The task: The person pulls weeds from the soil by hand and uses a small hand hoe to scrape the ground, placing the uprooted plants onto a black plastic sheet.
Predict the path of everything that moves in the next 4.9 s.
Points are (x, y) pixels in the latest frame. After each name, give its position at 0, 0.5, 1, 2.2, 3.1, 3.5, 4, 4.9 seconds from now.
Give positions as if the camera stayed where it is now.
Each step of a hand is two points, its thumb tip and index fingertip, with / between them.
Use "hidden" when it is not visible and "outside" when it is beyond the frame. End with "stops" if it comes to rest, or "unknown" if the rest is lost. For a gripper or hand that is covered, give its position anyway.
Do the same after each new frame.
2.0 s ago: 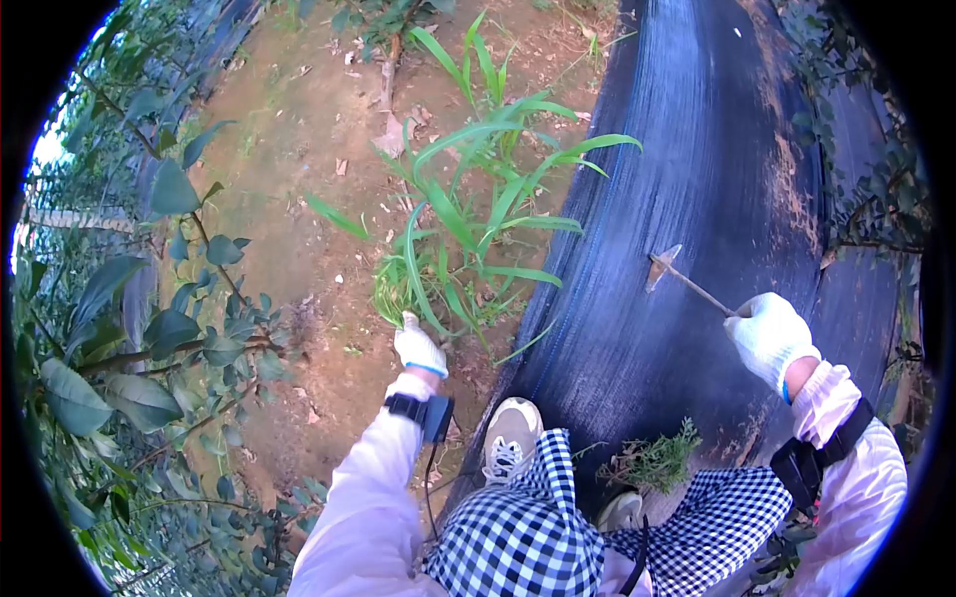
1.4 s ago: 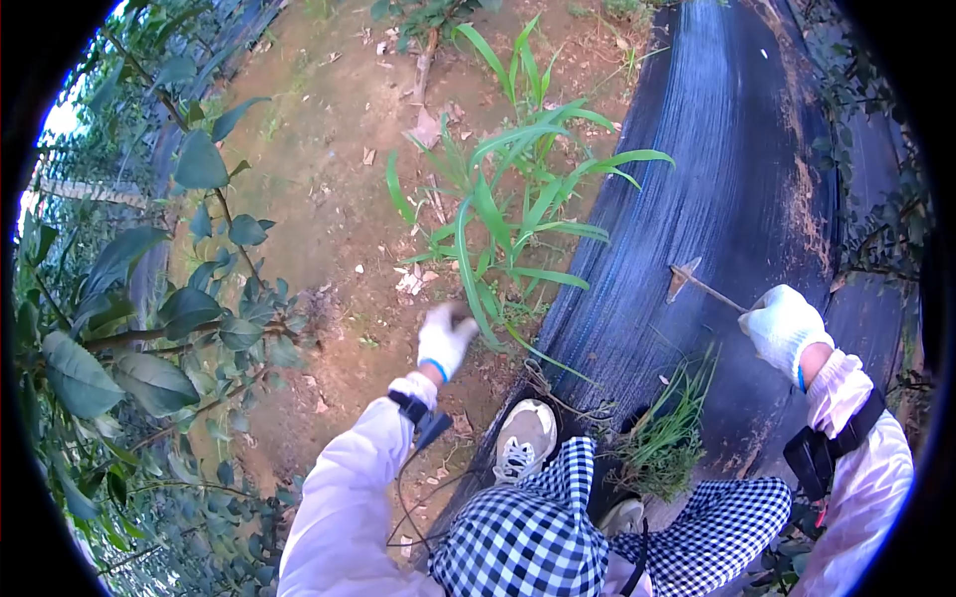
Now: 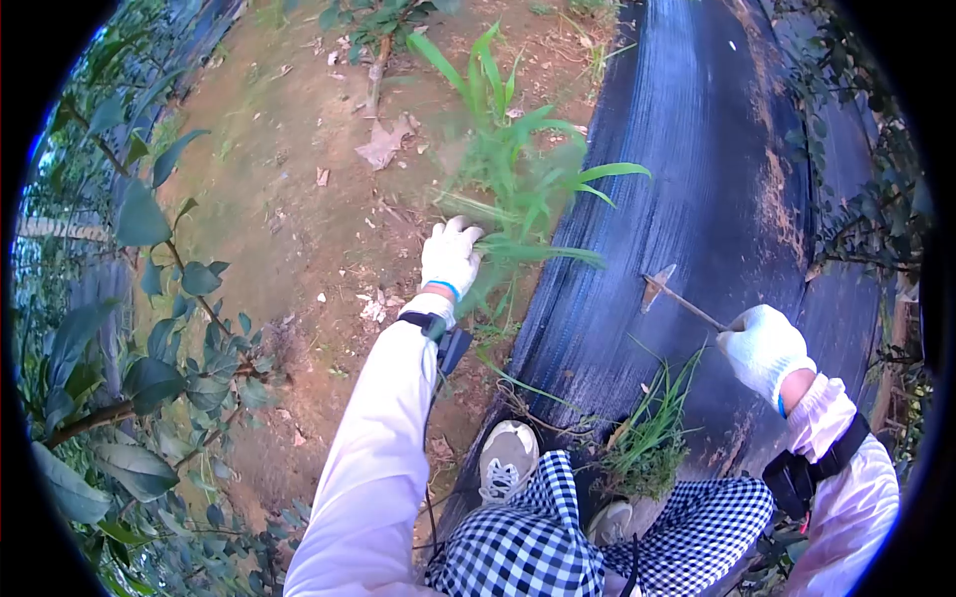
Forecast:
long-bladed grass clump: (505, 224) (405, 184) (517, 326) (656, 401) stops
left hand: (473, 252)/(479, 231) (423, 219)/(438, 233) (475, 349)/(479, 325) (492, 347)/(499, 325) (442, 376)/(440, 362) (483, 400)/(487, 384) (421, 332)/(415, 315) (351, 374)/(336, 363)

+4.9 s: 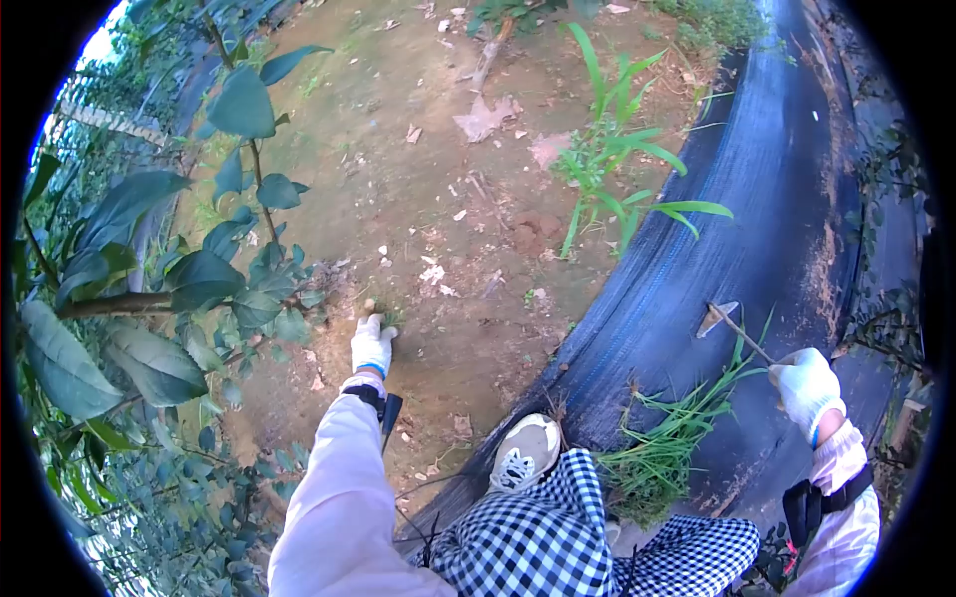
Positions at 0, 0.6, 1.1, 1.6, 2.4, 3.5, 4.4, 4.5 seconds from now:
small hand hoe: (742, 334) (748, 334) (747, 328) (748, 324) (749, 321) (827, 259) (757, 131) (767, 146)
tall broad-bladed grass weed: (605, 161) (605, 161) (604, 160) (663, 217) (539, 100) (707, 217) hidden hidden
left hand: (394, 332)/(381, 318) (549, 252)/(544, 235) (568, 205)/(562, 185) (618, 207)/(617, 196) (546, 143)/(541, 141) (674, 298)/(666, 285) (619, 170)/(618, 160) (598, 137)/(595, 135)
right hand: (776, 373)/(777, 378) (776, 375)/(776, 381) (780, 369)/(777, 376) (780, 362)/(779, 369) (784, 363)/(782, 369) (851, 320)/(848, 328) (750, 161)/(748, 184) (767, 182)/(764, 204)

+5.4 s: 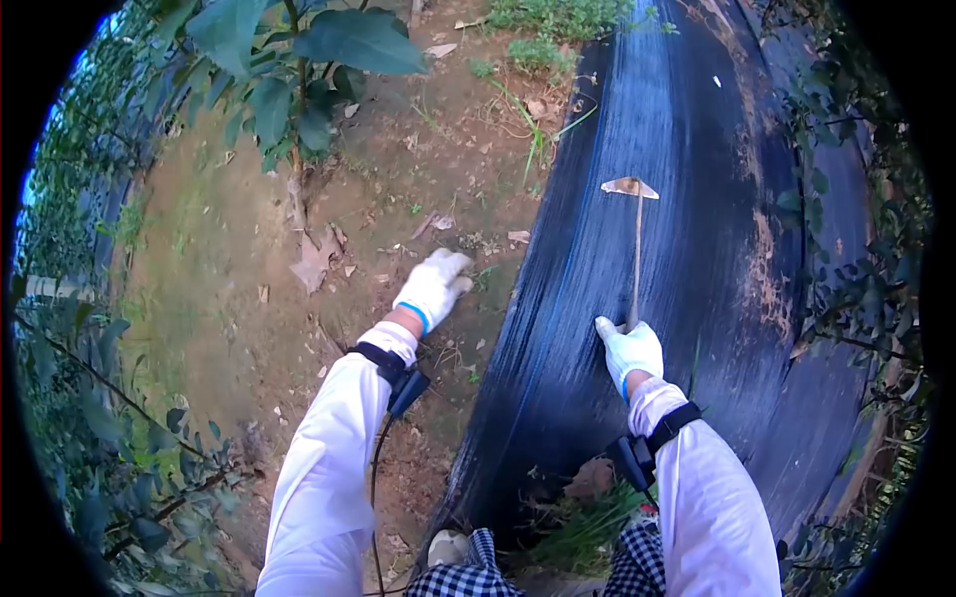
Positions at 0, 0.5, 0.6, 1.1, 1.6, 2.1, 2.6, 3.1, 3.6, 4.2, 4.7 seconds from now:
small hand hoe: (638, 246) (639, 245) (638, 242) (655, 200) (658, 173) (674, 153) (734, 183) (736, 187) (737, 182) (739, 162) (741, 157)
thin grass tuft: (538, 134) (538, 134) (538, 134) (538, 134) (538, 134) (538, 134) (538, 134) (538, 134) (538, 134) (538, 134) (565, 134)
left hand: (470, 282)/(472, 263) (474, 395)/(465, 341) (434, 364)/(426, 338) (457, 339)/(449, 333) (353, 360)/(338, 320) (365, 293)/(353, 286) (333, 226)/(316, 219) (338, 221)/(332, 209) (367, 163)/(360, 159) (463, 146)/(457, 137) (546, 163)/(544, 157)
right hand: (600, 322)/(618, 341) (601, 323)/(617, 341) (599, 323)/(615, 340) (664, 266)/(673, 290) (654, 246)/(667, 261) (719, 201)/(731, 217) (805, 216)/(799, 217) (805, 219)/(801, 221) (804, 209)/(802, 210) (800, 181)/(798, 183) (801, 179)/(799, 182)

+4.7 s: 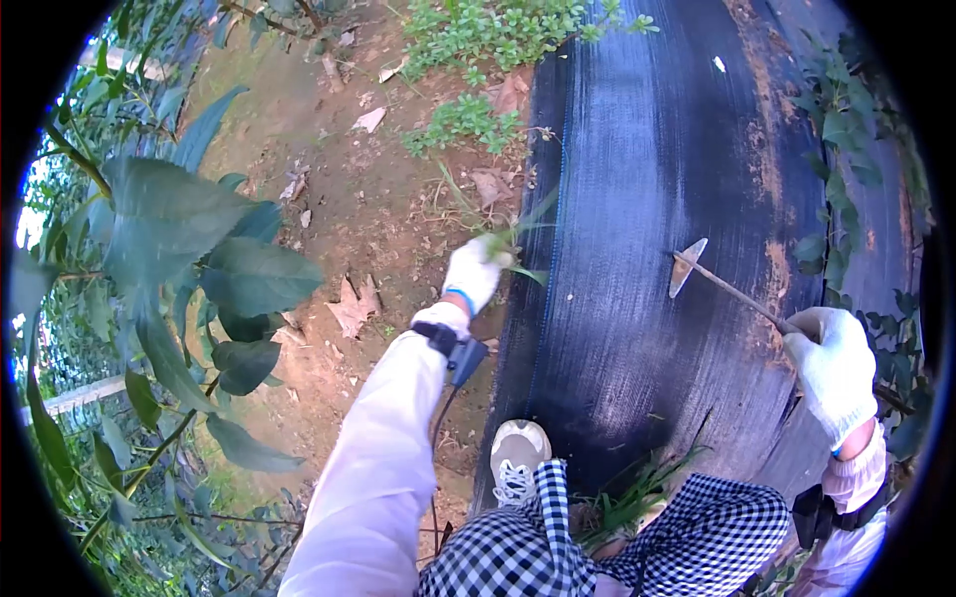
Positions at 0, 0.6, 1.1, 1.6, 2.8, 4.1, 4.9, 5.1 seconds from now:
thin grass tuft: (512, 243) (483, 257) (458, 225) (491, 227) (677, 443) stops
bunch of dry leaves and stems: (491, 188) (491, 188) (491, 188) (491, 188) (491, 188) (508, 192) (603, 337) (651, 372)
left hand: (506, 255)/(504, 246) (487, 274)/(480, 262) (478, 256)/(467, 248) (501, 266)/(487, 262) (450, 315)/(449, 297) (535, 250)/(526, 211) (601, 376)/(592, 373) (609, 372)/(591, 370)

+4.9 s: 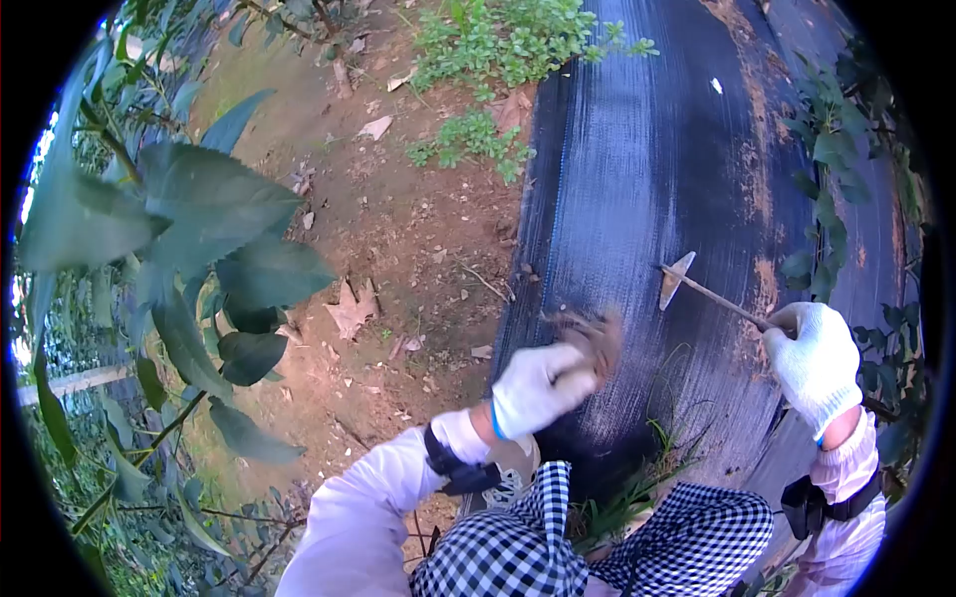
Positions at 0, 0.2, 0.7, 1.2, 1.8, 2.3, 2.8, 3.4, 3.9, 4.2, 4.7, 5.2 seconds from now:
small hand hoe: (713, 296) (711, 296) (712, 297) (718, 292) (747, 130) (729, 54) (732, 50) (711, 60) stops
bunch of dry leaves and stems: (593, 342) (639, 379) (688, 418) (688, 418) hidden hidden hidden hidden hidden hidden hidden hidden
dry brown leaf: hidden hidden hidden hidden hidden hidden hidden (297, 199) (297, 199) (319, 169) (366, 114) (377, 168)
left hand: (591, 379)/(582, 377) (598, 379)/(581, 377) (445, 369)/(431, 331) (423, 361)/(423, 353) (553, 281)/(555, 258) (421, 314)/(413, 302) (398, 222)/(388, 227) (296, 219)/(281, 235) (279, 238)/(273, 243) (308, 190)/(303, 189) (379, 121)/(378, 122) (408, 184)/(389, 175)
right hand: (777, 332)/(778, 331) (778, 331)/(781, 328) (779, 334)/(780, 332) (779, 333)/(778, 332) (793, 177)/(791, 190) (757, 52)/(767, 58) (762, 52)/(766, 60) (764, 52)/(764, 55) (758, 39)/(761, 42) (753, 40)/(757, 44) (751, 60)/(755, 63) (773, 68)/(771, 77)

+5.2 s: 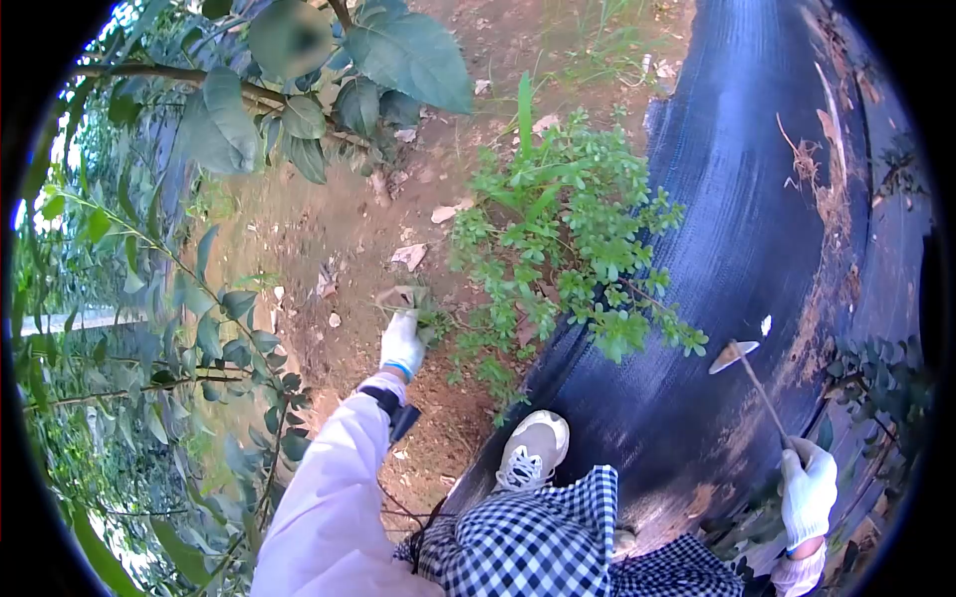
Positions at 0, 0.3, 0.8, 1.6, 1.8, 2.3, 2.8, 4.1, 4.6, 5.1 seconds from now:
small hand hoe: (759, 390) (740, 401) (747, 407) (749, 413) (750, 419) (834, 355) (647, 318) (835, 462) (844, 446) (844, 455)
bushy small-leaved weed: (568, 242) (568, 242) (595, 206) (589, 196) (555, 249) (717, 445) (743, 474) (736, 467) (837, 253) (837, 251)
dry brown leaf: (400, 300) (432, 291) (459, 277) (512, 250) (551, 271) (668, 342) (758, 385) stops
left hand: (426, 326)/(412, 306) (480, 340)/(484, 312) (588, 292)/(571, 237) (587, 244)/(581, 238) (531, 257)/(563, 283) (631, 406)/(645, 353) (585, 283)/(564, 280) (705, 473)/(702, 471) (814, 331)/(843, 304) (738, 408)/(734, 403)
right hand: (792, 453)/(790, 444) (778, 460)/(776, 453) (776, 463)/(775, 456) (773, 463)/(770, 459) (771, 466)/(770, 460) (838, 445)/(836, 433) (656, 403)/(665, 405) (786, 533)/(779, 528) (798, 508)/(787, 500) (796, 519)/(787, 513)

